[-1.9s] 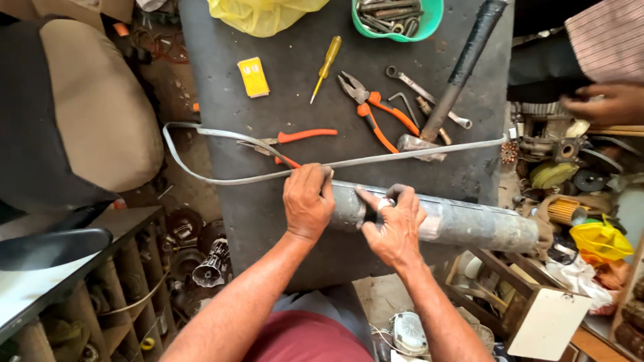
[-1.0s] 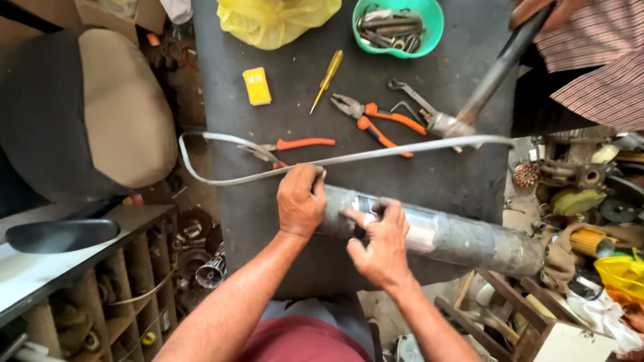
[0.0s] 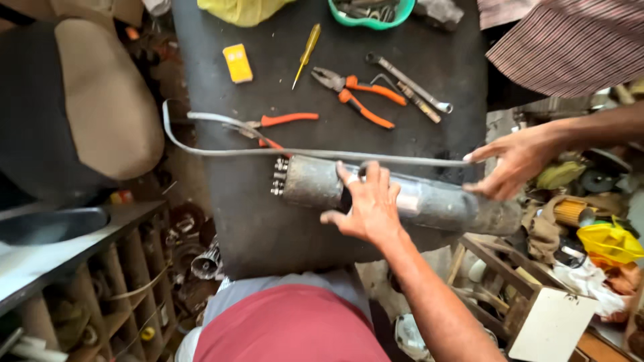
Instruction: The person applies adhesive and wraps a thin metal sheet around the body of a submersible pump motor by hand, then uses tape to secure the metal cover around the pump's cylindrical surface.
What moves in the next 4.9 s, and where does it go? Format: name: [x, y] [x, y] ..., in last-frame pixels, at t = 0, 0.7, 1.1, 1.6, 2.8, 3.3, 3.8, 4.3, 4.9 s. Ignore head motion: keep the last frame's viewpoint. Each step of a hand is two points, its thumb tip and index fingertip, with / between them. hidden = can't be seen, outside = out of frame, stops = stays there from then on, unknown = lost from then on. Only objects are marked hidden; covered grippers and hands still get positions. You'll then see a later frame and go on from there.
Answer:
grey cylindrical submersible pump: [399, 198] [376, 197] [377, 206] [380, 195] [400, 208] [405, 210] [406, 211] [408, 210] [398, 215]
long grey flat cable: [312, 154] [312, 154] [312, 154] [329, 157] [348, 165] [348, 167] [335, 167] [327, 169] [317, 172]
black star-shaped piece: hidden hidden hidden hidden [463, 165] [479, 171] [485, 164] [467, 155] [386, 71]
left hand: [361, 159]/[378, 140] [348, 138]/[362, 116] [322, 132]/[330, 107] [300, 150]/[298, 139] [292, 162]/[286, 159] [295, 161]/[289, 156] [294, 160]/[288, 156] [294, 161]/[289, 157] [290, 166]/[285, 162]
right hand: [328, 215]/[342, 164] [295, 221]/[315, 173] [301, 213]/[321, 173] [444, 167]/[446, 149] [469, 170]/[467, 151] [471, 168]/[475, 147] [476, 160]/[478, 148] [452, 149]/[456, 129] [363, 103]/[378, 60]

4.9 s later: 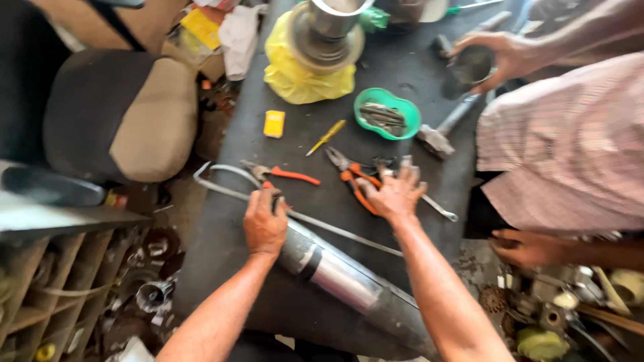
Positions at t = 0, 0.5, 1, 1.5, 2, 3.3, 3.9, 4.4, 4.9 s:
grey cylindrical submersible pump: [352, 284] [337, 281] [336, 270] [340, 273] [339, 271] [339, 278] [339, 275] [342, 276] [346, 271]
black star-shaped piece: [385, 166] [368, 161] stops
right hand: [360, 183]/[383, 159] [283, 273]/[305, 240] [267, 255]/[299, 231] [265, 264]/[296, 232] [276, 253]/[308, 226] [272, 275]/[291, 245] [280, 269]/[298, 239] [283, 269]/[296, 238] [285, 271]/[292, 242]

